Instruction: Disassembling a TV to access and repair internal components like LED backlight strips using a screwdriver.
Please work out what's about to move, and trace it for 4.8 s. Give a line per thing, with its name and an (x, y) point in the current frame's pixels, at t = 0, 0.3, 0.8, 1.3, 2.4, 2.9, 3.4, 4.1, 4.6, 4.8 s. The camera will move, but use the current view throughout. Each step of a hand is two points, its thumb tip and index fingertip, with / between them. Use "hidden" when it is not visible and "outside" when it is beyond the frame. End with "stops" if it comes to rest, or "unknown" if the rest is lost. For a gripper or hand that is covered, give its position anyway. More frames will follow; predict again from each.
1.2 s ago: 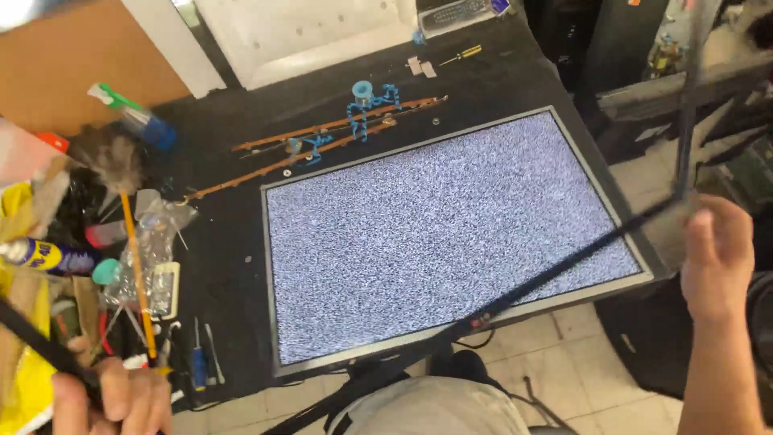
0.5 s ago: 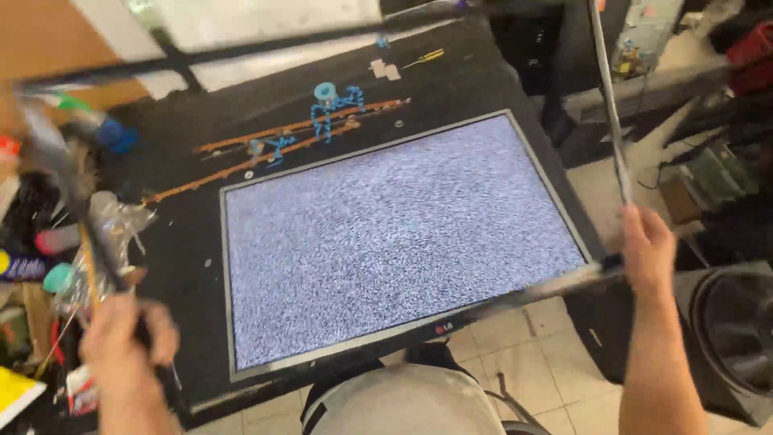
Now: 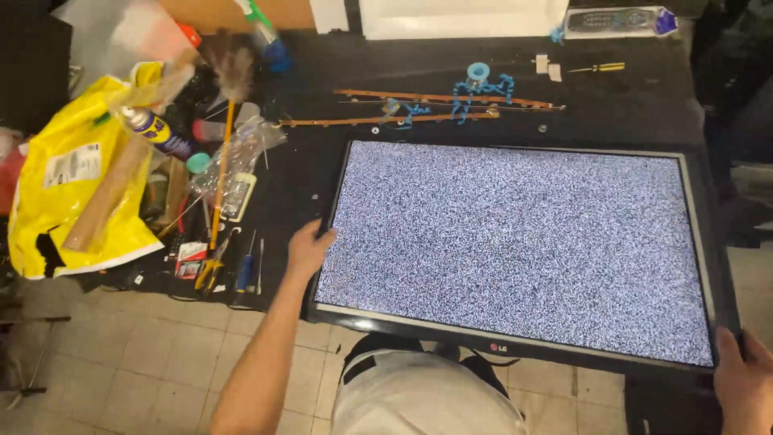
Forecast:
black LG TV bezel frame: (498, 348) (495, 335) (489, 337) (492, 341) (491, 338) (493, 337) (502, 337) (493, 308) stops
left hand: (333, 230)/(324, 220) (334, 223)/(322, 216) (326, 244)/(316, 242) (316, 291)/(311, 281) (315, 292)/(305, 281) (315, 318)/(313, 314) (491, 361)/(488, 350) (488, 343)/(490, 334) (494, 347)/(495, 337) (495, 346)/(497, 338)
right hand: (724, 330)/(725, 330) (709, 315)/(712, 324) (708, 328)/(713, 339) (713, 347)/(724, 349) (712, 349)/(710, 354) (688, 355)/(723, 344) (500, 351)/(501, 329) (495, 339)/(497, 331) (501, 341)/(501, 332) (501, 342)/(501, 331)

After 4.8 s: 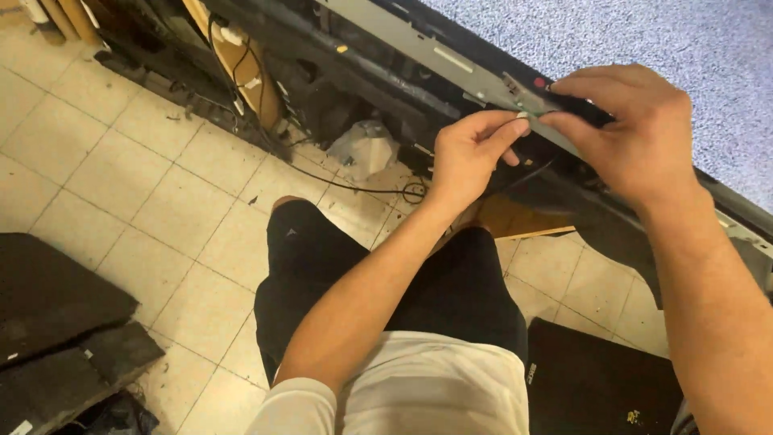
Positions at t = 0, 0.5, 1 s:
left hand: (522, 125)/(524, 122) (523, 121)/(529, 114) (527, 120)/(533, 109)

